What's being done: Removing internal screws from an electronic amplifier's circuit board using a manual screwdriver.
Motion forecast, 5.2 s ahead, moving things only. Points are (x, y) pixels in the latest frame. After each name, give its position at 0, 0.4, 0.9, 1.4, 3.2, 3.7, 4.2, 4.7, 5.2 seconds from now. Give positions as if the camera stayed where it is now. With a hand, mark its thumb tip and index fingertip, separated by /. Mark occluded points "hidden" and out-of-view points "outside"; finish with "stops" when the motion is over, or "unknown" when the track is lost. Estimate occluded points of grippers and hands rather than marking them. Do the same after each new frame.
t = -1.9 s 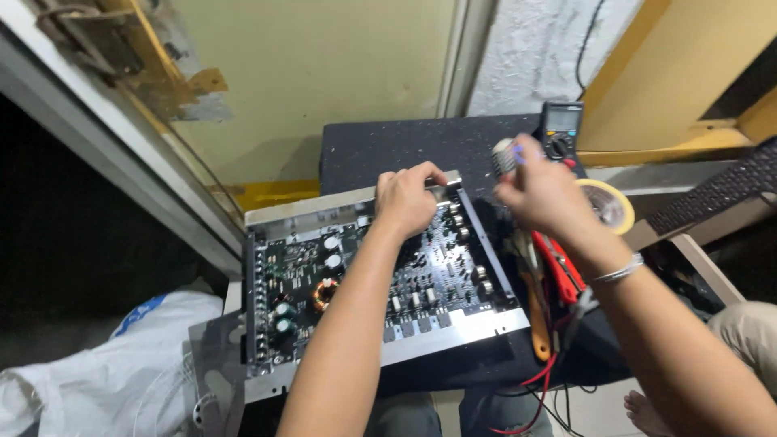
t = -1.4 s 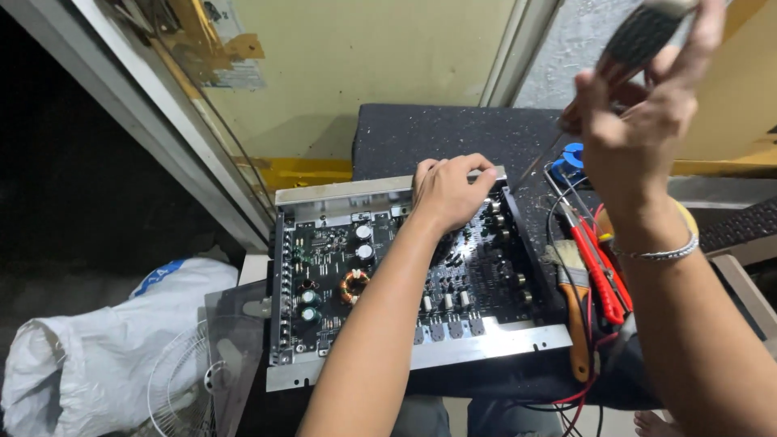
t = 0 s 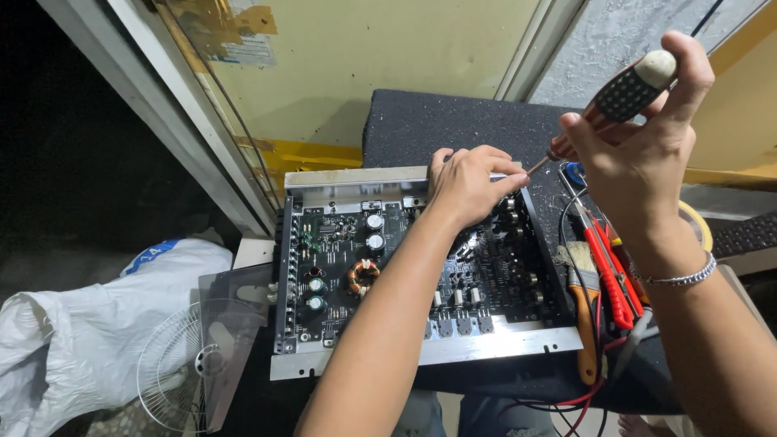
large red and black screwdriver: (594, 118) (596, 120) (582, 130) (582, 135) outside (670, 309) (688, 328) (652, 298) (660, 203)
left hand: (527, 177)/(523, 178) (524, 176)/(520, 178) (520, 177)/(518, 180) (524, 177)/(521, 185) (443, 254)/(431, 270) (582, 222)/(604, 223) (621, 236)/(637, 235) (596, 220)/(604, 222) (577, 171)/(508, 115)
right hand: (568, 117)/(658, 46) (590, 94)/(665, 69) (581, 112)/(654, 107) (585, 133)/(631, 134) outside (656, 335)/(658, 296) (658, 353)/(674, 317) (634, 324)/(644, 291) (686, 237)/(684, 199)

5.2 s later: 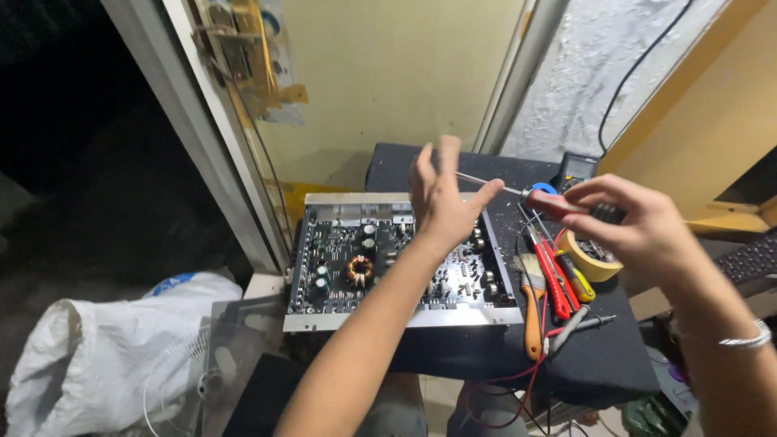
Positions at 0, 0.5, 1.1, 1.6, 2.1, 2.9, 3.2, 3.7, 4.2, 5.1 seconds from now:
large red and black screwdriver: (550, 204) (508, 159) (502, 167) (512, 167) (519, 170) (501, 168) (513, 163) (504, 155) (496, 155) (507, 153)
left hand: (499, 186)/(454, 150) (495, 195)/(485, 202) (490, 201)/(479, 213) (490, 202)/(481, 213) (496, 198)/(494, 203) (491, 204)/(490, 204) (494, 206)/(493, 195) (475, 189)/(480, 206) (476, 190)/(469, 210) (466, 200)/(484, 191)
right hand: (566, 226)/(566, 202) (509, 149)/(520, 125) (508, 155)/(515, 132) (502, 143)/(539, 147) (522, 154)/(541, 147) (498, 147)/(506, 141) (505, 150)/(525, 155) (539, 85)/(520, 126) (525, 98)/(518, 126) (533, 90)/(527, 112)

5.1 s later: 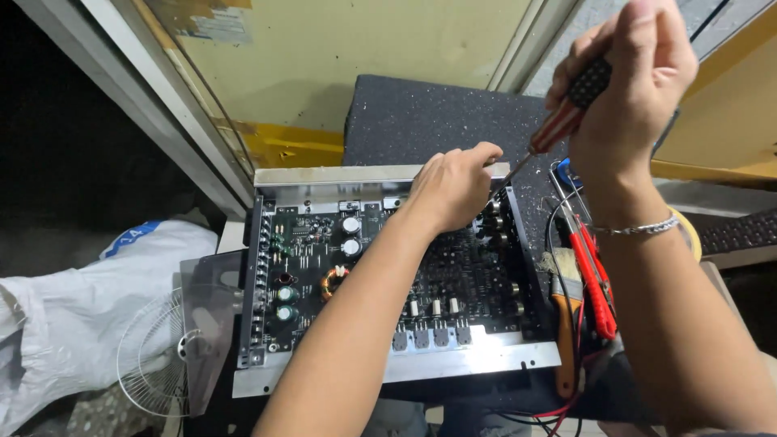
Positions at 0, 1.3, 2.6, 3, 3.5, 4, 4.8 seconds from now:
large red and black screwdriver: (557, 125) (543, 130) hidden hidden hidden (526, 180) (556, 222)
left hand: (476, 173)/(500, 158) (477, 191)/(435, 192) (477, 188)/(437, 183) (490, 153)/(482, 156) (516, 182)/(500, 178) (518, 200)/(500, 189) (469, 204)/(470, 205)
right hand: (636, 9)/(603, 49) (529, 136)/(572, 139) (494, 114)/(516, 127) (511, 115)/(527, 119) (524, 102)/(560, 84) (533, 120)/(568, 107) (566, 231)/(582, 218)

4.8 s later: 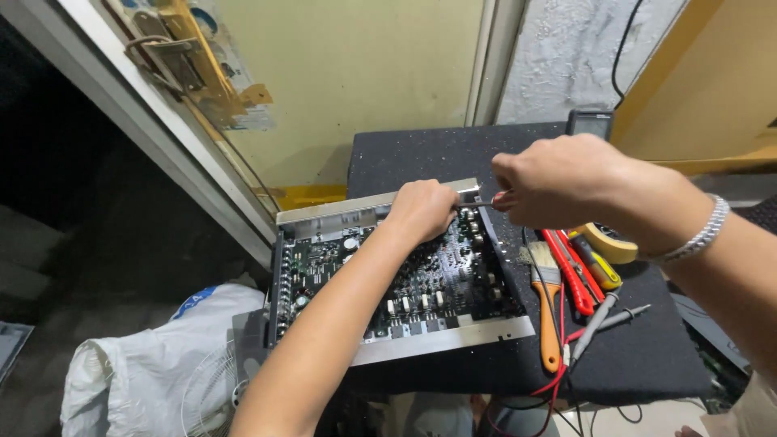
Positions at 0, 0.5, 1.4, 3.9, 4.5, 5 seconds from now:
large red and black screwdriver: (500, 200) (535, 216) (563, 247) (516, 277) stops
left hand: (449, 209)/(452, 211) (455, 212)/(455, 207) (497, 180)/(499, 180) outside (407, 421)/(413, 410) (325, 431)/(308, 408)
right hand: (507, 205)/(522, 194) (553, 227)/(553, 228) (554, 276)/(545, 238) outside (653, 399)/(647, 378) (590, 279)/(609, 275)

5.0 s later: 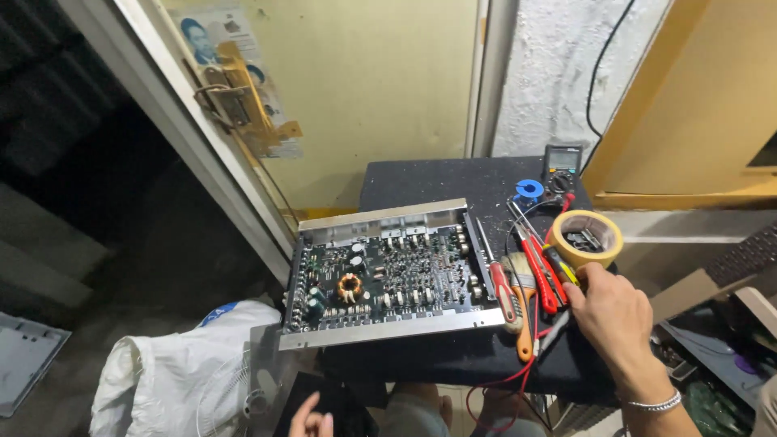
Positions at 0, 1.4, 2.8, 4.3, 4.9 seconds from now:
small yellow and black screwdriver: (560, 265) (467, 167) (469, 177) (457, 186) (452, 194)
left hand: (328, 416)/(315, 394) (470, 200)/(468, 197) (463, 201)/(467, 199) (462, 198)/(462, 201) (463, 200)/(455, 206)
right hand: (565, 285)/(584, 283) (457, 159)/(448, 141) (455, 168)/(459, 156) (454, 177)/(454, 163) (445, 188)/(450, 167)

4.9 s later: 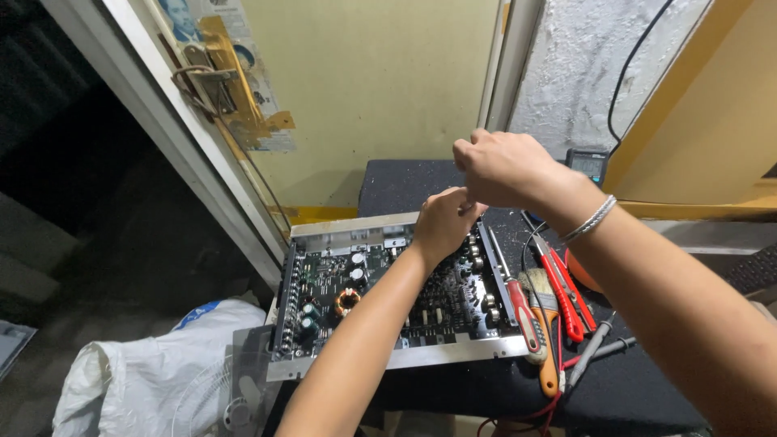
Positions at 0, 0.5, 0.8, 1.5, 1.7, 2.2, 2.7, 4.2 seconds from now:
small yellow and black screwdriver: (470, 198) (469, 191) (468, 186) (675, 159) (738, 160) (683, 174) (672, 174) (648, 174)
left hand: (482, 205)/(473, 212) (486, 214)/(469, 214) (454, 220)/(461, 215) (434, 227)/(438, 234) (432, 228)/(436, 231) (431, 226)/(433, 229) (429, 227)/(433, 227) (439, 229)/(437, 231)
right hand: (465, 192)/(472, 169) (472, 173)/(465, 165) (474, 166)/(462, 157) (698, 153)/(703, 153) outside/(772, 169) (713, 173)/(715, 174) (700, 174)/(704, 172) (676, 171)/(680, 170)

